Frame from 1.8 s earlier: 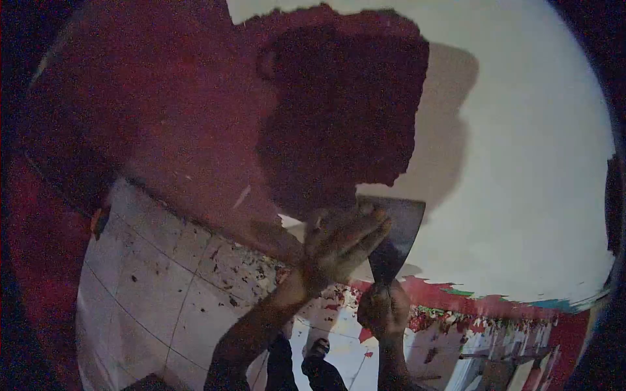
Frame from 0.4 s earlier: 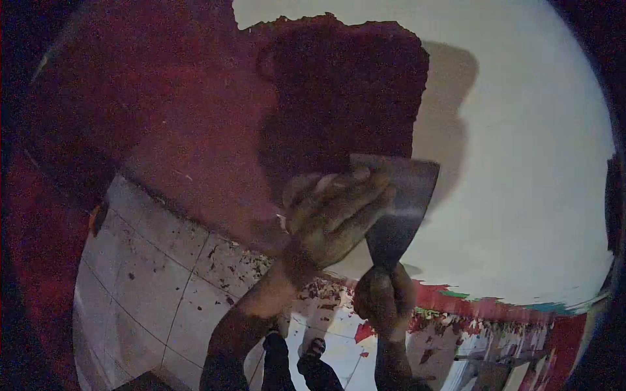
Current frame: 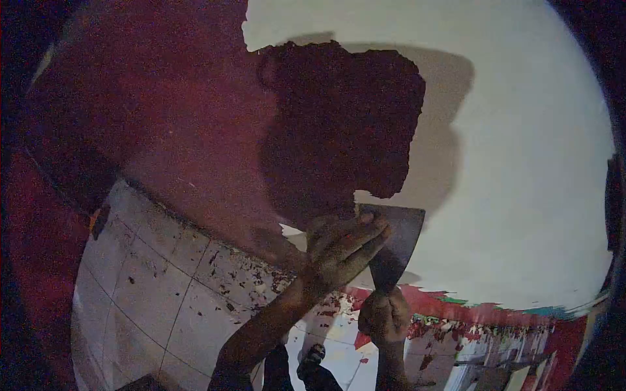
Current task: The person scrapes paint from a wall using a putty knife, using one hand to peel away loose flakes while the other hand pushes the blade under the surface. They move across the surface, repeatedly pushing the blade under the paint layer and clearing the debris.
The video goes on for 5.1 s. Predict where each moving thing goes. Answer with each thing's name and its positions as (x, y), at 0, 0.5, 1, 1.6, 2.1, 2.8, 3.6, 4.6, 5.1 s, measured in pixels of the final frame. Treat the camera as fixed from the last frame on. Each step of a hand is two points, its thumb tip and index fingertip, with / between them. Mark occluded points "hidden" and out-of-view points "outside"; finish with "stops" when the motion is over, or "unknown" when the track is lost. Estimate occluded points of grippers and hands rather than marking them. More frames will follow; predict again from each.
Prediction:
metal putty knife: (390, 260) (395, 259) (398, 261) (403, 252) (403, 248) (404, 250) (399, 252) (391, 255) (390, 248)
left hand: (372, 239)/(388, 231) (373, 237)/(389, 230) (376, 247)/(392, 233) (379, 234)/(400, 223) (380, 228)/(402, 220) (381, 238)/(400, 217) (375, 232)/(392, 221) (373, 230)/(386, 220) (364, 229)/(381, 218)
right hand: (383, 297)/(369, 292) (387, 293)/(374, 285) (387, 296)/(377, 297) (394, 287)/(381, 290) (393, 285)/(379, 281) (397, 285)/(381, 284) (391, 290)/(374, 291) (382, 292)/(368, 283) (384, 288)/(366, 287)

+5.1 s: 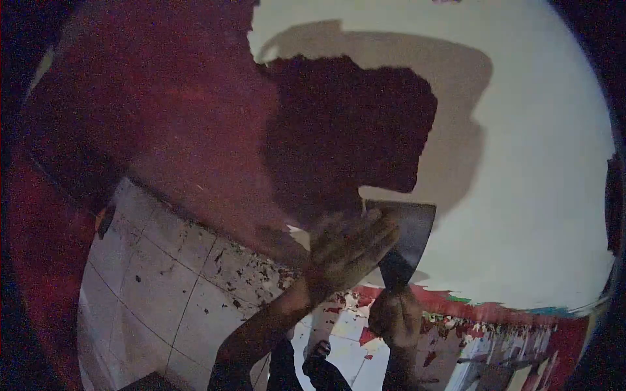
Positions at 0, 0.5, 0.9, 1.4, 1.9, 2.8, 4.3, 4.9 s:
metal putty knife: (400, 259) (409, 255) (409, 261) (415, 249) (425, 268) (447, 255) (466, 266) (467, 262)
left hand: (376, 241)/(393, 232) (390, 236)/(410, 227) (391, 240)/(410, 231) (393, 229)/(410, 219) (405, 251)/(423, 239) (416, 236)/(434, 222) (442, 262)/(454, 229) (441, 251)/(451, 218)
right hand: (394, 296)/(377, 294) (404, 292)/(386, 291) (400, 294)/(386, 301) (404, 288)/(392, 285) (410, 306)/(401, 302) (436, 294)/(423, 294) (459, 313)/(454, 280) (462, 306)/(458, 277)

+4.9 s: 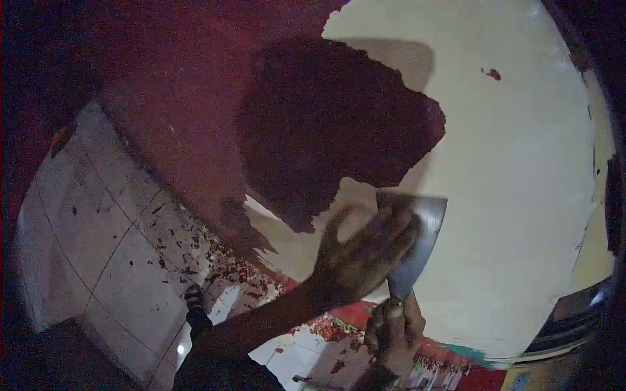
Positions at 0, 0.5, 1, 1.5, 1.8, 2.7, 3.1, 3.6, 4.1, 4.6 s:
metal putty knife: (408, 266) (401, 271) (402, 276) (397, 266) (393, 261) (385, 266) (385, 268) (378, 255) (383, 250) (376, 267)
left hand: (388, 250)/(404, 223) (384, 259)/(404, 237) (381, 258)/(398, 236) (377, 251)/(396, 227) (374, 249)/(396, 222) (371, 269)/(396, 243) (359, 242)/(374, 217) (359, 240)/(378, 215) (362, 238)/(378, 213) (357, 258)/(372, 224)
right hand: (397, 304)/(395, 280) (390, 309)/(387, 281) (382, 316)/(396, 287) (382, 305)/(398, 277) (375, 305)/(392, 277) (367, 307)/(382, 281) (368, 301)/(377, 276) (365, 300)/(386, 275) (371, 302)/(389, 274) (362, 307)/(378, 279)

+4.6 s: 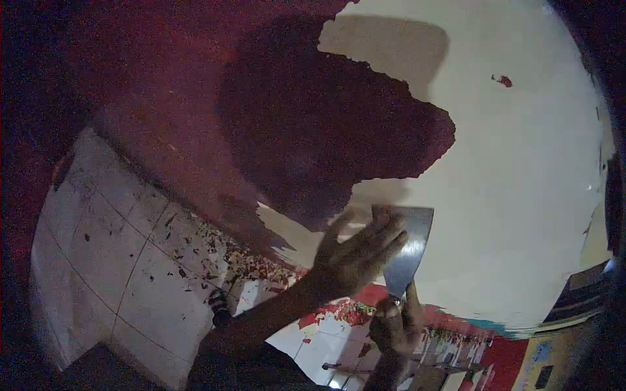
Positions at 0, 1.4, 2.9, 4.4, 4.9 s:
metal putty knife: (402, 267) (422, 253) (445, 246) (490, 246) (503, 232)
left hand: (383, 259)/(395, 226) (397, 234)/(415, 212) (409, 214)/(419, 190) (445, 216)/(463, 188) (394, 165)/(439, 146)
right hand: (392, 307)/(404, 277) (408, 298)/(420, 266) (434, 296)/(451, 256) (490, 304)/(499, 256) (502, 294)/(509, 244)

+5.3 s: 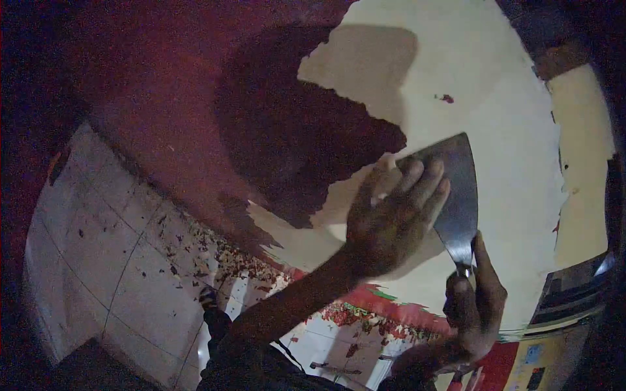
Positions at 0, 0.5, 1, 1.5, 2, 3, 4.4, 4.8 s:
metal putty knife: (457, 225) (429, 237) (393, 249) (386, 248) (388, 248) (376, 245) (324, 331) (346, 325)
left hand: (355, 163)/(400, 158) (333, 179)/(370, 167) (323, 192)/(353, 185) (311, 192)/(329, 179) (362, 230)/(368, 208) (362, 238)/(361, 209) (161, 350)/(152, 340) (330, 334)/(340, 311)
right hand: (455, 272)/(465, 233) (429, 283)/(446, 245) (394, 289)/(411, 261) (385, 284)/(402, 255) (384, 285)/(408, 255) (375, 283)/(397, 254) (327, 355)/(328, 344) (347, 354)/(351, 329)

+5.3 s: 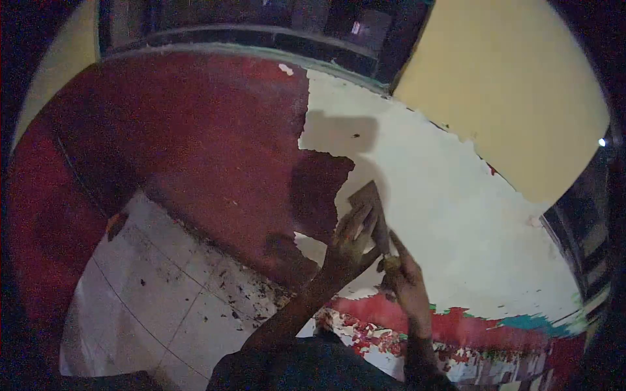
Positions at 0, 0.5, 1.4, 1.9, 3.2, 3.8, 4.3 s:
metal putty knife: (379, 233) (404, 202) (406, 202) (403, 200) (387, 218) (384, 221) (378, 220)
left hand: (377, 245)/(372, 216) (392, 209)/(385, 180) (390, 206)/(382, 179) (357, 198)/(370, 179) (365, 207)/(369, 190) (365, 213)/(367, 193) (362, 212)/(364, 192)
right hand: (387, 267)/(391, 238) (417, 226)/(416, 200) (411, 230)/(420, 205) (396, 221)/(397, 201) (386, 246)/(399, 225) (388, 240)/(388, 236) (381, 251)/(391, 231)

